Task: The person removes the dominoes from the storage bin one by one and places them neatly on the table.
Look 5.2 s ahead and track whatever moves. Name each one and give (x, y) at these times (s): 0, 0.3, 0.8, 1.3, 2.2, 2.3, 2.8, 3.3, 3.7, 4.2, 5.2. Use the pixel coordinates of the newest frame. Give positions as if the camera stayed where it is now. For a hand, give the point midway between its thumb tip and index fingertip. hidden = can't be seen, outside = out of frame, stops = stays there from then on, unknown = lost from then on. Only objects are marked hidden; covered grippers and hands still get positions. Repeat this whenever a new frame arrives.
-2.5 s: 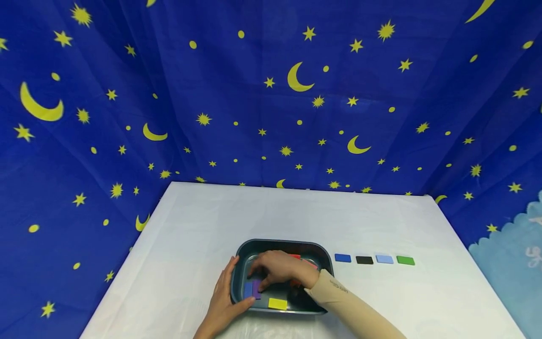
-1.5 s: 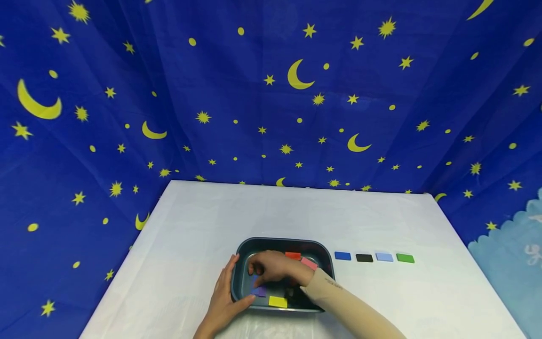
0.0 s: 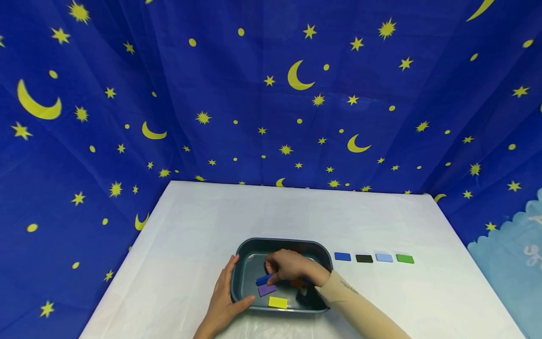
blue domino: (264, 280) (266, 275) (286, 247) (334, 238) (341, 271) stops
right hand: (267, 280) (270, 273) (288, 246) (336, 235) (347, 271) (348, 271) (350, 272) (351, 267) (330, 244) (277, 261) (269, 277)

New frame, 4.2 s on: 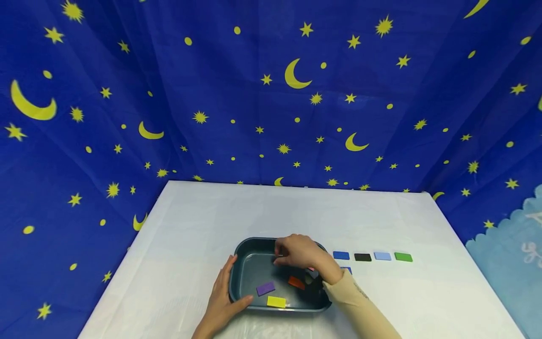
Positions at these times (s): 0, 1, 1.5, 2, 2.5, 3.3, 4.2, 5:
purple domino: (265, 288) (267, 281) (266, 281) (267, 279) (288, 257) (359, 258) (362, 273) (364, 273)
right hand: (275, 260) (267, 277) (269, 280) (271, 279) (289, 255) (359, 255) (368, 273) (318, 250)

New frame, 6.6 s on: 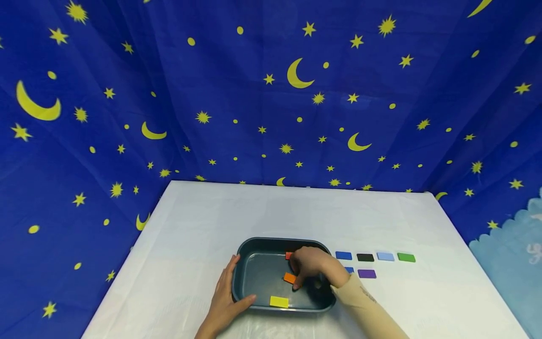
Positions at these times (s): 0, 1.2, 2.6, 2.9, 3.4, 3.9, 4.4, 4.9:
orange domino: (290, 278) (285, 277) (306, 251) (339, 240) (377, 256) (385, 271) stops
right hand: (292, 281) (287, 279) (303, 252) (335, 240) (376, 254) (385, 267) (391, 274) (389, 270)

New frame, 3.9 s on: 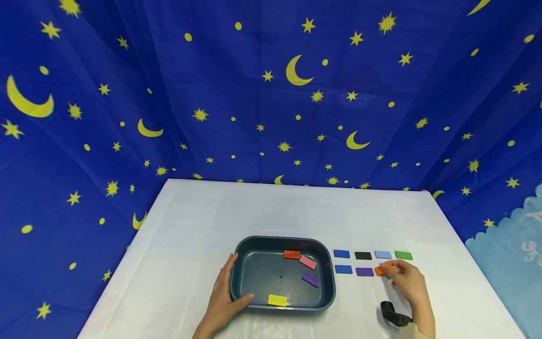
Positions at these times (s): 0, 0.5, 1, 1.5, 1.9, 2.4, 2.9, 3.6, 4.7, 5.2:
yellow domino: (278, 300) (278, 300) (278, 300) (278, 300) (278, 300) (278, 301) (276, 291) (275, 287) (276, 283) (276, 279)
right hand: (383, 266) (388, 273) (387, 268) (358, 248) (304, 246) (279, 286) (278, 282) (279, 290) (277, 286) (276, 280)

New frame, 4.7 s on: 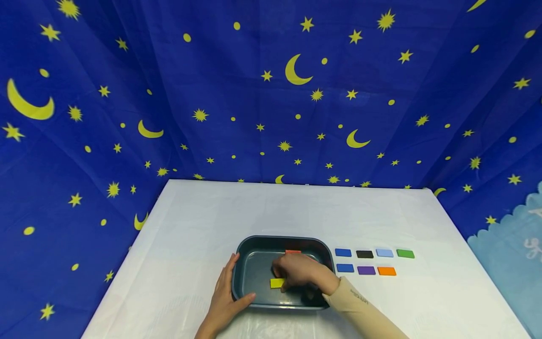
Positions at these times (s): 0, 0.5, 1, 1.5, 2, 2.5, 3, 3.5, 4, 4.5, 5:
yellow domino: (277, 282) (278, 278) (280, 268) (305, 252) (351, 239) (394, 246) (406, 260) (406, 265) stops
right hand: (278, 285) (278, 279) (279, 268) (301, 252) (348, 239) (391, 243) (408, 257) (410, 264) (411, 267) (410, 266) (374, 249)

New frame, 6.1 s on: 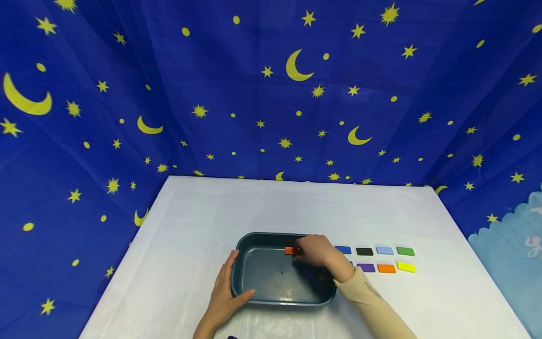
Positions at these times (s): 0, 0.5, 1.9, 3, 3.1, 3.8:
red domino: (290, 250) (286, 256) (285, 267) (289, 257) (294, 255) (346, 255)
right hand: (294, 257) (288, 261) (286, 270) (287, 259) (292, 257) (346, 254)

